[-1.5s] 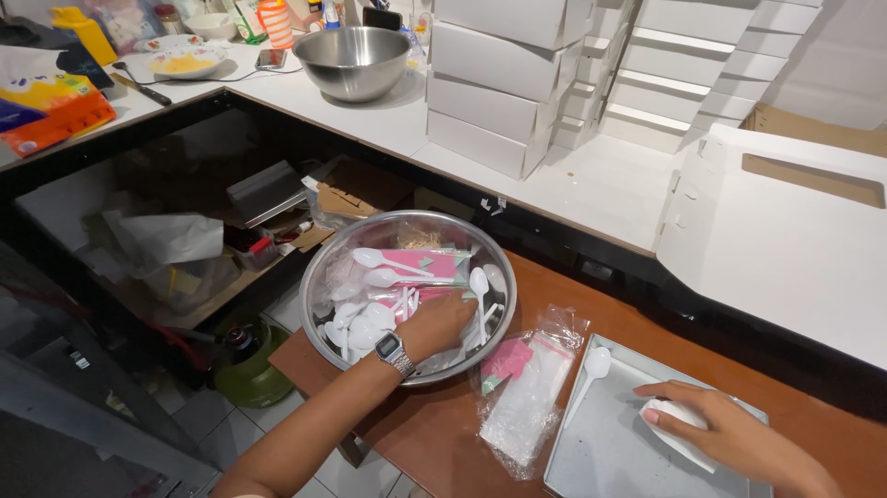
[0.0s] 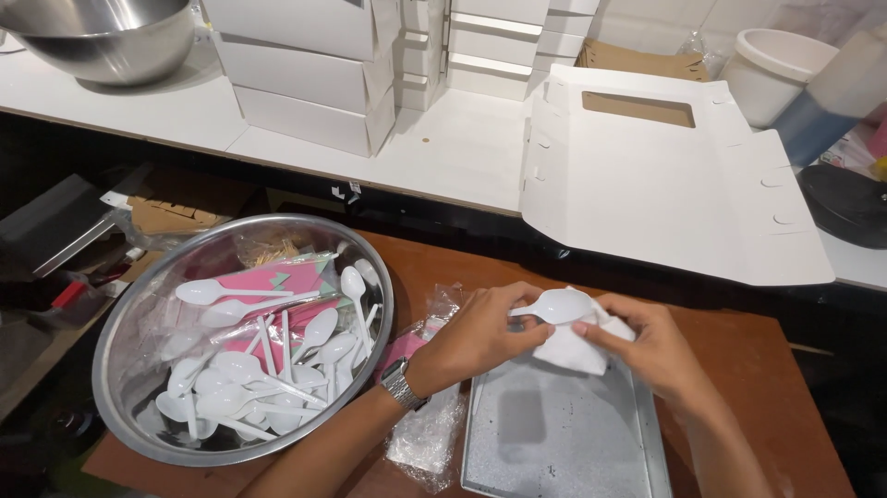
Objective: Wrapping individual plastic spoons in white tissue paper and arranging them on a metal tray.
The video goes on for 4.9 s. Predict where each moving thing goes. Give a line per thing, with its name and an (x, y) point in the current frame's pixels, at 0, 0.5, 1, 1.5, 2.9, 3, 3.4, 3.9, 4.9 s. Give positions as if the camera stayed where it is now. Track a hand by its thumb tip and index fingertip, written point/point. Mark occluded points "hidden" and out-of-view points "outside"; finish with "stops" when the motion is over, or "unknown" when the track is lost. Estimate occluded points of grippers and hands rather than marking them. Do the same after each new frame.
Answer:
white tissue paper: (579, 346) (587, 284) (594, 298) (598, 298) (579, 284) (580, 288) (600, 285) (612, 304) (632, 289)
white plastic spoon: (546, 308) (556, 311) (554, 318) (558, 319) (555, 304) (551, 301) (554, 293) (567, 329) (564, 318)
left hand: (545, 323)/(538, 329) (556, 316)/(550, 342) (554, 323)/(549, 346) (553, 320)/(546, 349) (544, 310)/(540, 342) (541, 308)/(536, 333) (542, 305)/(539, 324) (562, 332)/(539, 350) (559, 326)/(547, 341)
right hand: (579, 324)/(576, 308) (588, 323)/(575, 298) (589, 328)/(581, 312) (589, 322)/(581, 315) (615, 307)/(579, 289) (622, 302)/(576, 288) (660, 296)/(629, 305) (586, 311)/(589, 324) (605, 305)/(643, 290)

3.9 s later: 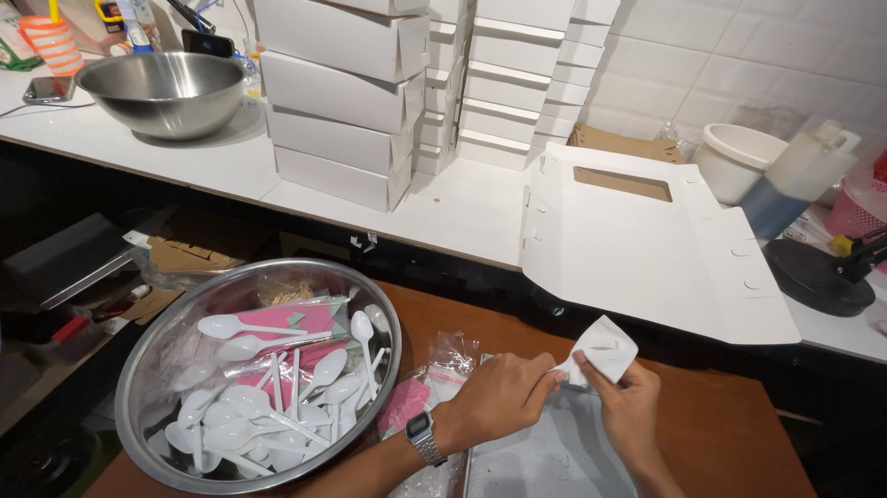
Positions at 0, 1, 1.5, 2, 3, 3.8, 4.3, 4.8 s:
white tissue paper: (603, 349) (620, 334) (600, 344) (611, 350) (655, 333) (662, 331) (611, 334) (613, 360)
white plastic spoon: (563, 368) (560, 357) (562, 370) (575, 382) (592, 369) (573, 334) (561, 357) (575, 362)
left hand: (558, 370)/(537, 387) (556, 363)/(544, 378) (561, 377)/(549, 391) (579, 384)/(576, 406) (570, 391)/(547, 408) (550, 352)/(549, 384) (552, 366)/(549, 384) (554, 375)/(543, 389)
right hand: (580, 354)/(583, 367) (596, 348)/(630, 335) (585, 359)/(584, 362) (609, 354)/(607, 377) (646, 340)/(640, 342) (647, 336)/(654, 321) (605, 354)/(603, 343) (610, 350)/(609, 362)

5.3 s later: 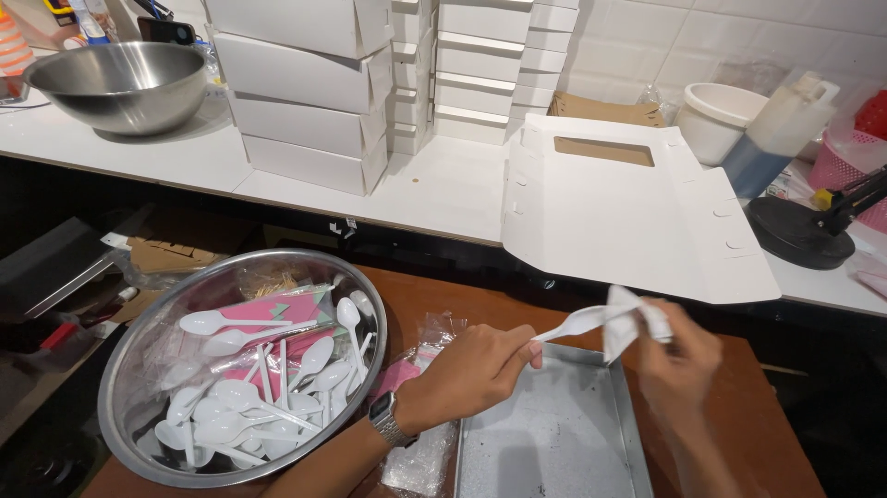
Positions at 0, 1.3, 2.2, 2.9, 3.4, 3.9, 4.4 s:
white tissue paper: (631, 318) (573, 325) (557, 315) (557, 333) (514, 377) (575, 346) (568, 364)
white plastic spoon: (567, 326) (560, 317) (574, 319) (561, 322) (505, 300) (521, 315) (518, 315)
left hand: (535, 343)/(530, 369) (540, 344)/(536, 371) (546, 334)/(539, 371) (556, 348)/(542, 301) (500, 284)/(520, 286) (524, 308)/(534, 298) (523, 310)/(526, 314)
right hand: (648, 319)/(629, 309) (597, 328)/(572, 312) (578, 329)/(565, 321) (558, 334)/(548, 336) (512, 376)/(520, 388) (581, 342)/(564, 330) (579, 369)/(549, 365)

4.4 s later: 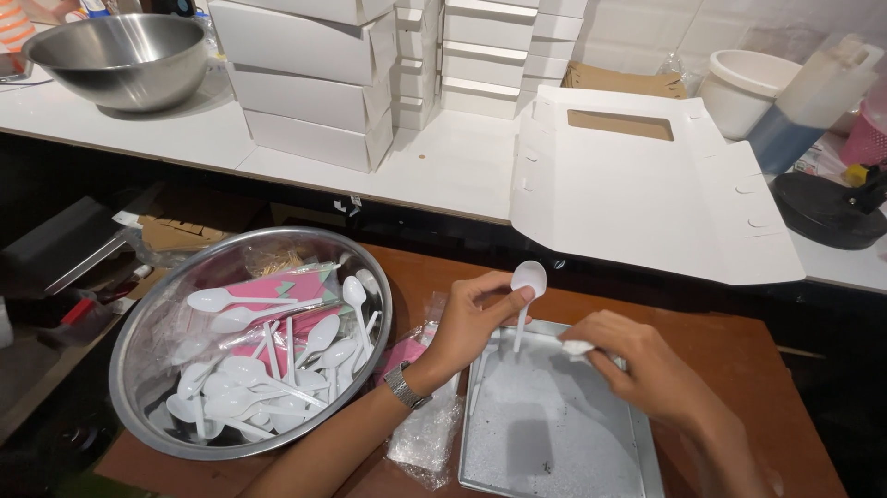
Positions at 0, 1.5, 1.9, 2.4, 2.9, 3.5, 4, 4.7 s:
white tissue paper: (577, 347) (532, 381) (517, 381) (534, 333) (532, 321) (528, 317) (533, 312) (547, 342)
white plastic spoon: (525, 297) (507, 359) (488, 371) stops
left hand: (530, 292)/(533, 296) (493, 317)/(491, 307) (494, 341)/(486, 331) (537, 326)/(528, 300) (527, 307)/(529, 300) (517, 296)/(525, 294) (515, 281)/(523, 277) (543, 335)/(543, 321)
right hand: (587, 353)/(557, 349) (517, 361)/(511, 380) (504, 363)/(502, 378) (532, 324)/(530, 300) (554, 313)/(553, 299) (546, 328)/(547, 306) (544, 331)/(550, 314) (552, 336)/(548, 331)

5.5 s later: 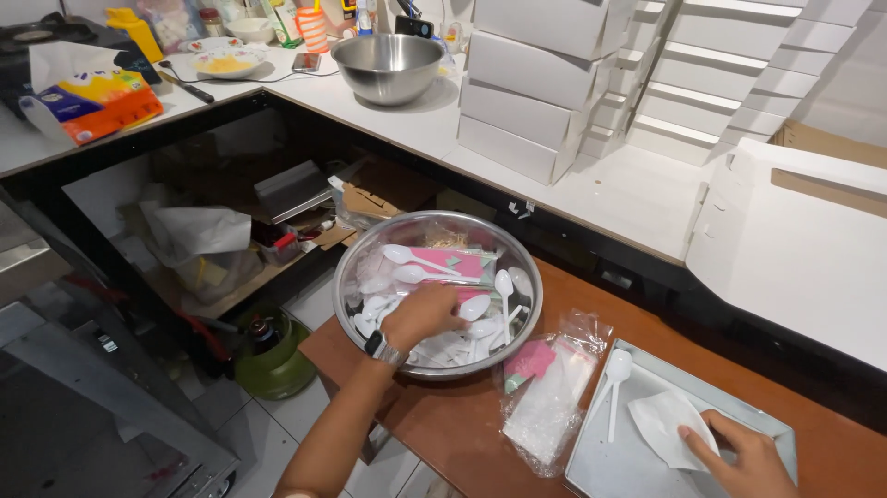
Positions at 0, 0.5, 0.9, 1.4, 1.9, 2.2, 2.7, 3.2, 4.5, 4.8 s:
white tissue paper: (671, 427) (661, 423) (669, 418) (749, 395) (678, 379) (685, 377) (718, 370) (796, 388) (803, 392) (819, 390)
white plastic spoon: hidden hidden (465, 287) (677, 383) (652, 399) (647, 396) (666, 403) (653, 394) (742, 422) (751, 429)
square metal tray: (679, 437) (679, 437) (679, 437) (679, 437) (679, 437) (679, 437) (679, 437) (679, 437) outside outside
left hand: (471, 325)/(456, 319) (453, 326)/(451, 313) (487, 287)/(474, 294) (639, 385)/(652, 378) (642, 410)/(657, 411) (639, 409)/(659, 399) (641, 419)/(666, 403) (631, 407)/(644, 411) (728, 429)/(731, 439) (735, 438)/(734, 450)
right hand: (685, 431)/(687, 436) (675, 431)/(676, 419) (685, 427)/(681, 423) (761, 401)/(760, 386) (688, 411)/(678, 394) (672, 411)/(660, 387) (724, 402)/(703, 376) (813, 406)/(803, 393) (821, 402)/(810, 392) (833, 404)/(822, 396)

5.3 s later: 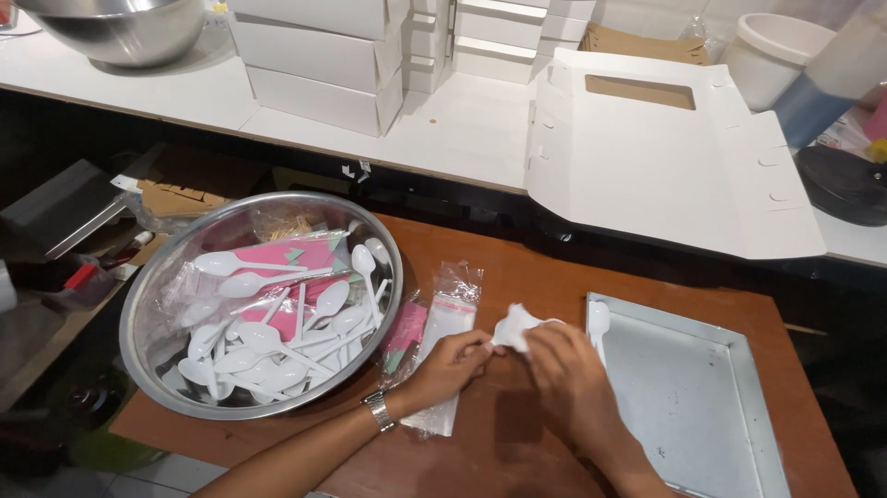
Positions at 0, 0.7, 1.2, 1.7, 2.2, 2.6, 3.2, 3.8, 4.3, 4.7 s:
white tissue paper: (518, 328) (510, 315) (580, 305) (509, 334) (548, 317) (512, 334) (547, 324) (504, 344) (489, 383) (496, 374)
white plastic spoon: (488, 343) (471, 344) (515, 345) (495, 348) (515, 351) (498, 349) (514, 318) (526, 335) (475, 341) (478, 343)
left hand: (493, 346)/(500, 358) (481, 343)/(474, 355) (499, 357)/(512, 367) (497, 352)/(490, 388) (500, 365)/(491, 389) (498, 352)/(489, 387) (495, 348)/(496, 376) (509, 365)/(497, 401) (482, 331)/(495, 333) (485, 332)/(498, 343)
right hand: (540, 347)/(531, 332) (506, 355)/(505, 309) (596, 322)/(585, 305) (539, 350)/(515, 349) (553, 348)/(528, 337) (535, 356)/(512, 353) (554, 337)/(522, 326) (532, 348)/(509, 351) (503, 377)/(506, 402) (507, 370)/(502, 385)

